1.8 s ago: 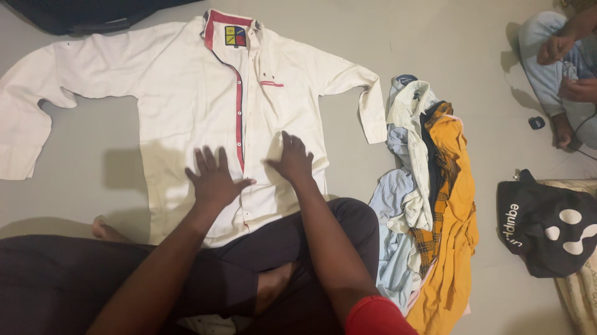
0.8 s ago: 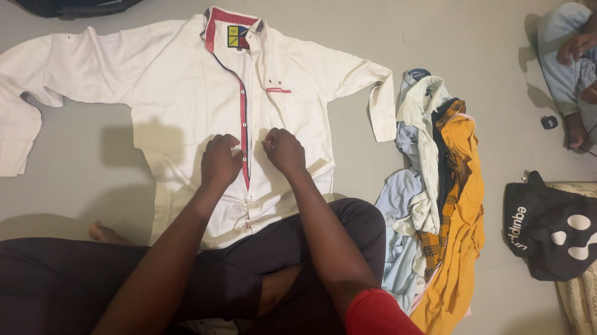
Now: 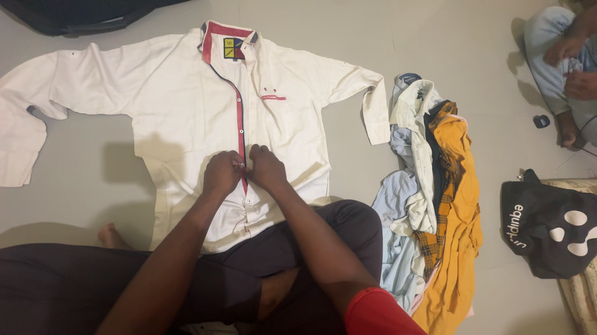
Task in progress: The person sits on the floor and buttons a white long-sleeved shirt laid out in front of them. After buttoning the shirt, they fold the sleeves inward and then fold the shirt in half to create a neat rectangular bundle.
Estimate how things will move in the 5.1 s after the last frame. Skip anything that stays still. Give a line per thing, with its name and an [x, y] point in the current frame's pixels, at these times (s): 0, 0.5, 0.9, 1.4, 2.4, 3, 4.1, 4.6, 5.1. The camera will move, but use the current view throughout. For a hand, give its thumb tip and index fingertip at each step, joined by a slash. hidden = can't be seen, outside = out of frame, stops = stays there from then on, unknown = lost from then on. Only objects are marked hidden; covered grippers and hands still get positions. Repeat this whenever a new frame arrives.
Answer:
right hand: [243, 171]/[254, 156] [252, 164]/[250, 160] [253, 161]/[252, 158] [253, 161]/[250, 159] [259, 162]/[257, 157] [250, 158]/[250, 150] stops

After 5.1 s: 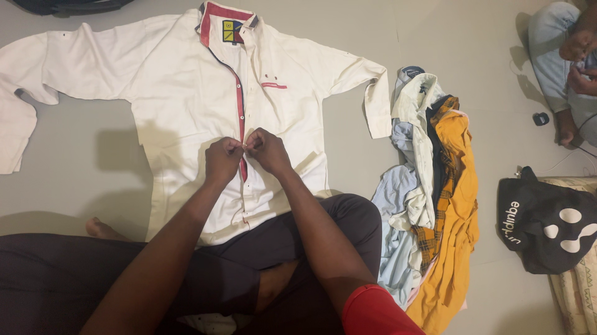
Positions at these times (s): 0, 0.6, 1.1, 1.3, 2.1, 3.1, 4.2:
white long-sleeved shirt with red trim: [238, 128] [238, 128] [237, 127] [238, 127] [236, 139] [240, 148] [242, 136]
left hand: [242, 147]/[240, 147] [241, 147]/[236, 144] [239, 149]/[235, 145] [239, 148]/[235, 144] [252, 164]/[218, 127] [239, 79]/[232, 75] [333, 90]/[327, 69]
right hand: [247, 150]/[250, 145] [247, 151]/[248, 146] [240, 188]/[252, 183] [247, 167]/[258, 168] [262, 149]/[274, 130] [248, 168]/[258, 160] [247, 162]/[253, 152]

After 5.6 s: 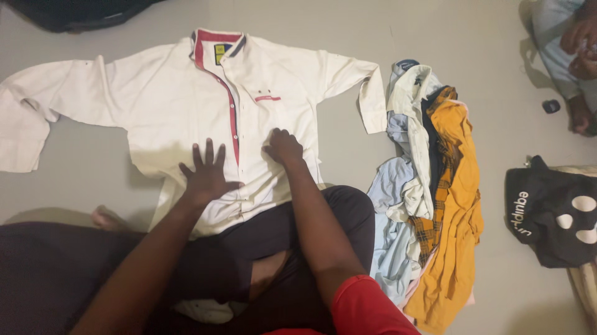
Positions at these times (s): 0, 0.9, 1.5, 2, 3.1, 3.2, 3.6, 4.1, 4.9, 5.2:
left hand: [244, 185]/[223, 145] [236, 150]/[234, 148] [239, 150]/[235, 147] [236, 148]/[235, 148] [239, 145]/[237, 142] [239, 145]/[237, 142] [237, 146]/[237, 142] [238, 145]/[237, 142] stops
right hand: [263, 148]/[275, 135] [238, 157]/[240, 145] [248, 146]/[249, 144] [248, 145]/[245, 143] [246, 144]/[246, 138] [246, 145]/[246, 138] [246, 149]/[245, 138] [244, 143]/[245, 138] stops

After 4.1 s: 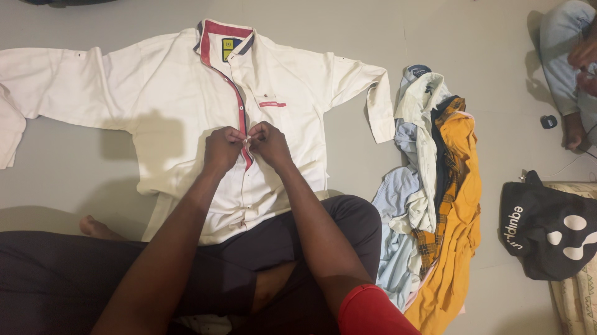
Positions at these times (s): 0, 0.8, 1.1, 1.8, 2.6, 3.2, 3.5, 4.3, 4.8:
white long-sleeved shirt with red trim: [241, 144] [240, 145] [241, 145] [241, 145] [240, 144] [240, 145] [240, 146] [238, 158] [240, 168]
left hand: [243, 142]/[242, 138] [241, 140]/[241, 138] [245, 138]/[242, 139] [242, 136]/[239, 134] [241, 135]/[239, 133] [240, 138]/[239, 135] [238, 141]/[235, 136] [252, 167]/[218, 126] [253, 174]/[226, 138]
right hand: [250, 140]/[251, 135] [249, 144]/[251, 134] [247, 141]/[252, 134] [246, 143]/[251, 138] [250, 138]/[253, 136] [248, 141]/[249, 141] [247, 145]/[251, 143] [264, 162]/[278, 129] [263, 141]/[270, 128]

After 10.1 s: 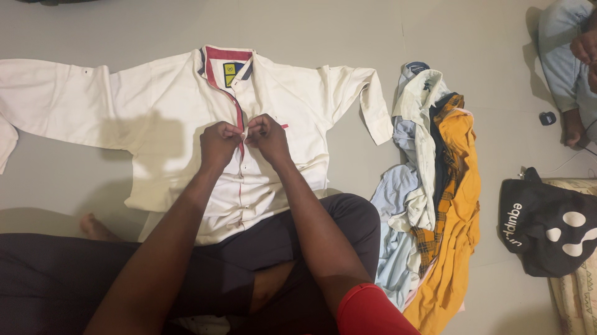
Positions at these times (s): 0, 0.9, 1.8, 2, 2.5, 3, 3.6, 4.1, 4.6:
white long-sleeved shirt with red trim: [238, 165] [237, 165] [236, 165] [236, 166] [237, 165] [236, 173] [236, 183] [237, 188] [238, 189]
left hand: [239, 137]/[238, 132] [239, 134]/[239, 134] [237, 133]/[235, 131] [238, 133]/[235, 131] [235, 134]/[233, 130] [247, 155]/[206, 115] [228, 143]/[215, 128] [235, 140]/[214, 129] [232, 140]/[217, 137]
right hand: [251, 132]/[251, 127] [244, 137]/[248, 130] [239, 163]/[248, 160] [243, 156]/[250, 155] [250, 138]/[251, 138] [249, 156]/[282, 114] [262, 141]/[264, 132] [233, 156]/[241, 136] [252, 141]/[250, 124]

